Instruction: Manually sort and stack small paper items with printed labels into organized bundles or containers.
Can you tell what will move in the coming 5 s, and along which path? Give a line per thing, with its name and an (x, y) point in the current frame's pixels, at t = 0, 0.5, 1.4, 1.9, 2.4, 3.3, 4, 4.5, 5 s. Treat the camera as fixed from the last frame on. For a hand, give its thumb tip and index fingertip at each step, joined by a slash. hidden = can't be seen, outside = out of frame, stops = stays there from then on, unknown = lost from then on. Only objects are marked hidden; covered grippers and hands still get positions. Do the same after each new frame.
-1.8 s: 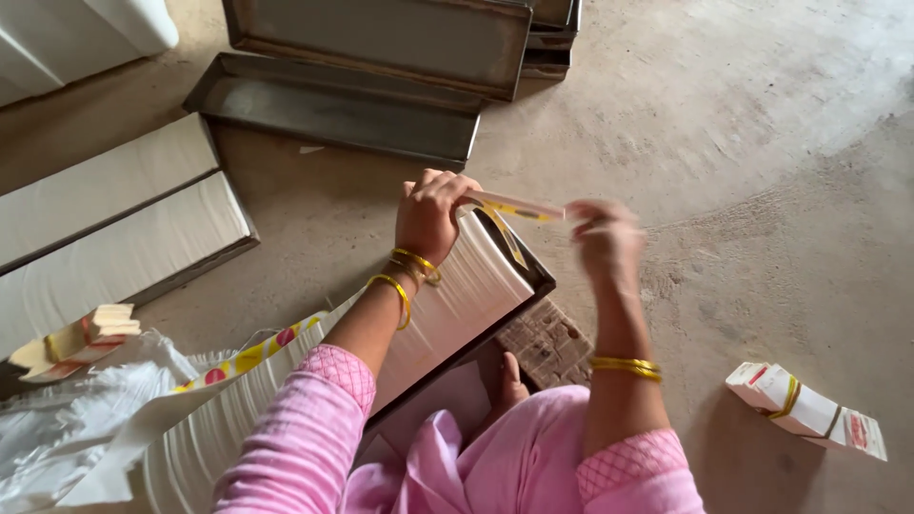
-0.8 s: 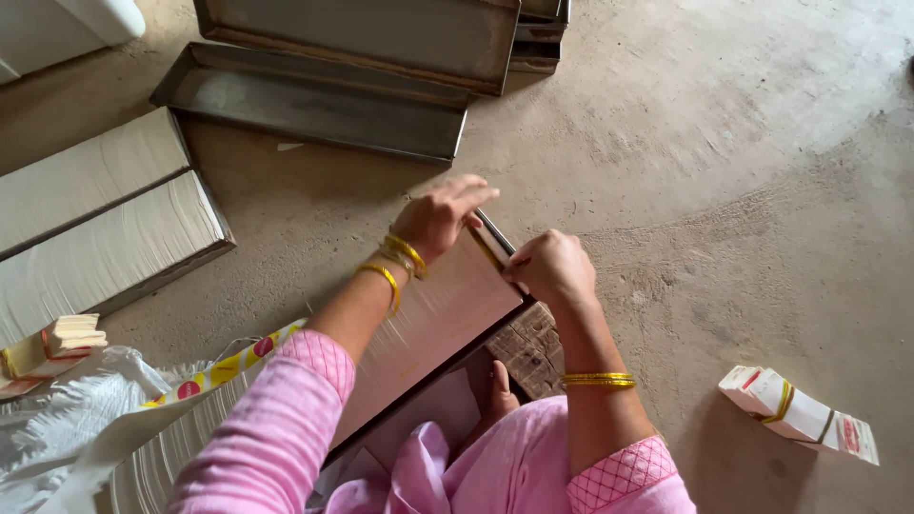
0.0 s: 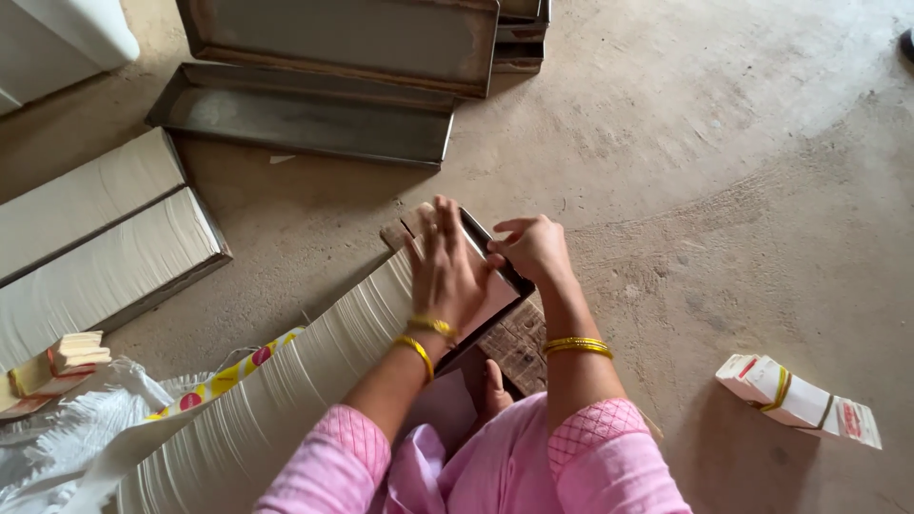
left hand: (510, 268)/(461, 213) (525, 290)/(476, 229) (479, 241)/(470, 242) (466, 226)/(458, 231) (464, 235)/(454, 233) (467, 285)/(450, 244) outside outside outside
right hand: (494, 246)/(500, 228) (499, 256)/(499, 242) (497, 255)/(503, 234) (487, 277)/(488, 270) (491, 275)/(489, 266) (507, 266)/(480, 239) (471, 269)/(469, 264) outside outside

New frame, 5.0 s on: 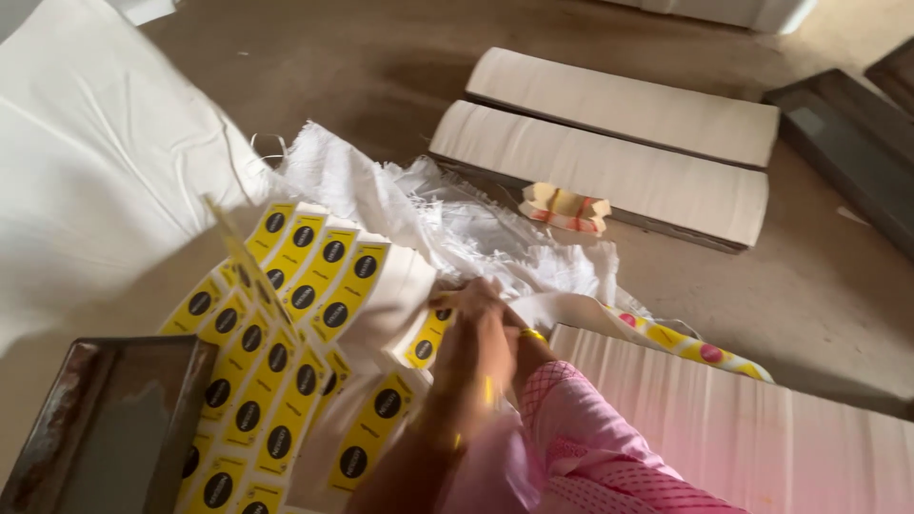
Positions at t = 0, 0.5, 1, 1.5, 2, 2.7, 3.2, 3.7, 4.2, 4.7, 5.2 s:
thin stack of yellow paper labels: (430, 334) (425, 324) (428, 331) (429, 331) (421, 328) (608, 402) outside outside outside outside outside
left hand: (502, 319)/(493, 308) (313, 301)/(296, 267) (325, 309)/(309, 270) (330, 308)/(315, 265) (334, 304)/(319, 264) (345, 334)/(330, 296) outside/(419, 464) outside/(448, 465) (703, 452)/(758, 450) outside outside
right hand: (435, 298)/(439, 298) (431, 304)/(449, 294) (433, 307)/(446, 296) (440, 310)/(438, 296) (432, 311)/(434, 303) (606, 394)/(610, 365) outside/(524, 479) outside/(518, 483) outside/(804, 501) outside outside

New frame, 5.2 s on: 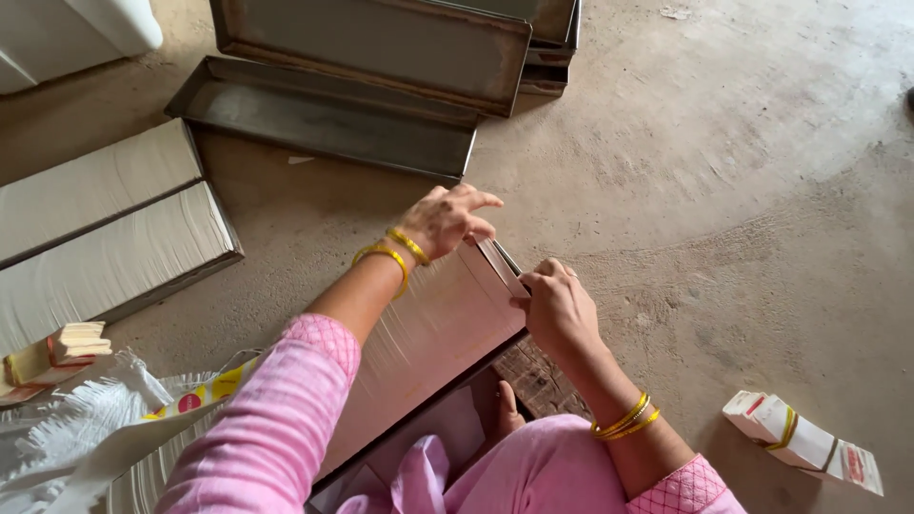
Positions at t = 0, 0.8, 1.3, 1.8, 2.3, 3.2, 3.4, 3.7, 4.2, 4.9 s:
left hand: (478, 231)/(495, 229) (537, 321)/(487, 251) (478, 394)/(441, 316) outside outside outside outside outside outside outside
right hand: (515, 296)/(523, 279) (517, 260)/(512, 249) (517, 282)/(511, 257) (374, 297)/(365, 286) outside outside outside outside outside (87, 510)/(103, 505)

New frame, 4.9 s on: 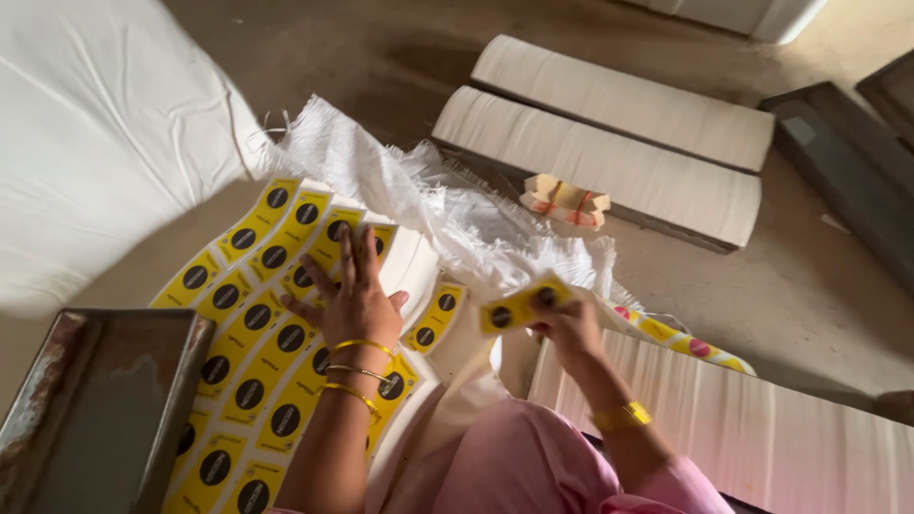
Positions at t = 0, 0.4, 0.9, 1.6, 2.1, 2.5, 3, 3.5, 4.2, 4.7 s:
thin stack of yellow paper labels: (523, 307) outside outside outside outside outside outside outside outside outside
left hand: (403, 296)/(361, 227) (432, 380)/(421, 337) outside/(431, 494) outside/(520, 476) (854, 442)/(876, 452) outside outside outside outside outside
right hand: (535, 298)/(533, 302) outside/(544, 507) outside/(506, 512) outside/(566, 483) outside outside outside outside outside outside

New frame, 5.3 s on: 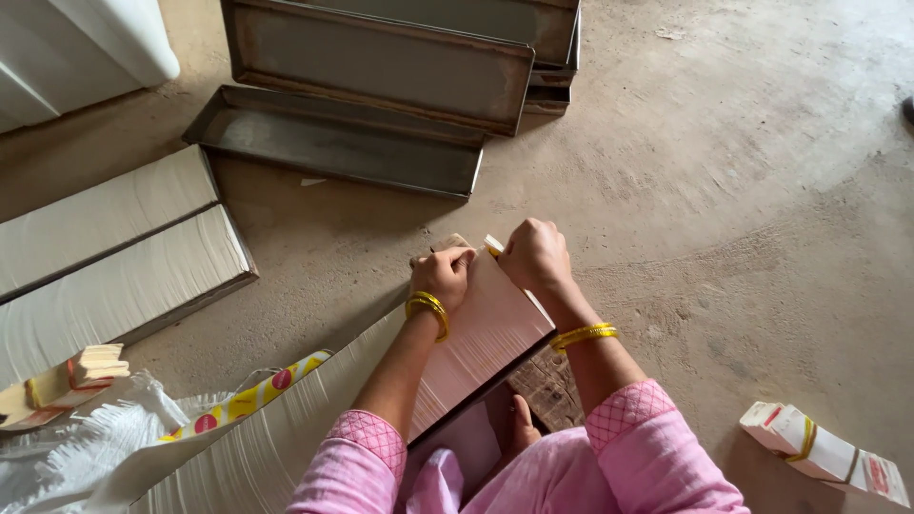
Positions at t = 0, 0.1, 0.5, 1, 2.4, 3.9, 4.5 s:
long metal tray filled with paper labels: (360, 395) (360, 395) (360, 395) (360, 395) (360, 395) (362, 395) (340, 414)
long grooved wooden block: (547, 384) (547, 384) (547, 384) (547, 384) (547, 384) (552, 402) (647, 356)
left hand: (472, 251)/(470, 252) (473, 251)/(472, 251) (476, 253)/(475, 253) (473, 256)/(473, 256) (474, 252)/(468, 241) (536, 343)/(536, 288) (525, 343)/(524, 304)
right hand: (509, 256)/(511, 256) (513, 258)/(514, 262) (511, 260)/(510, 263) (503, 260)/(506, 254) (522, 259)/(522, 260) (496, 382)/(508, 332) (615, 329)/(662, 287)

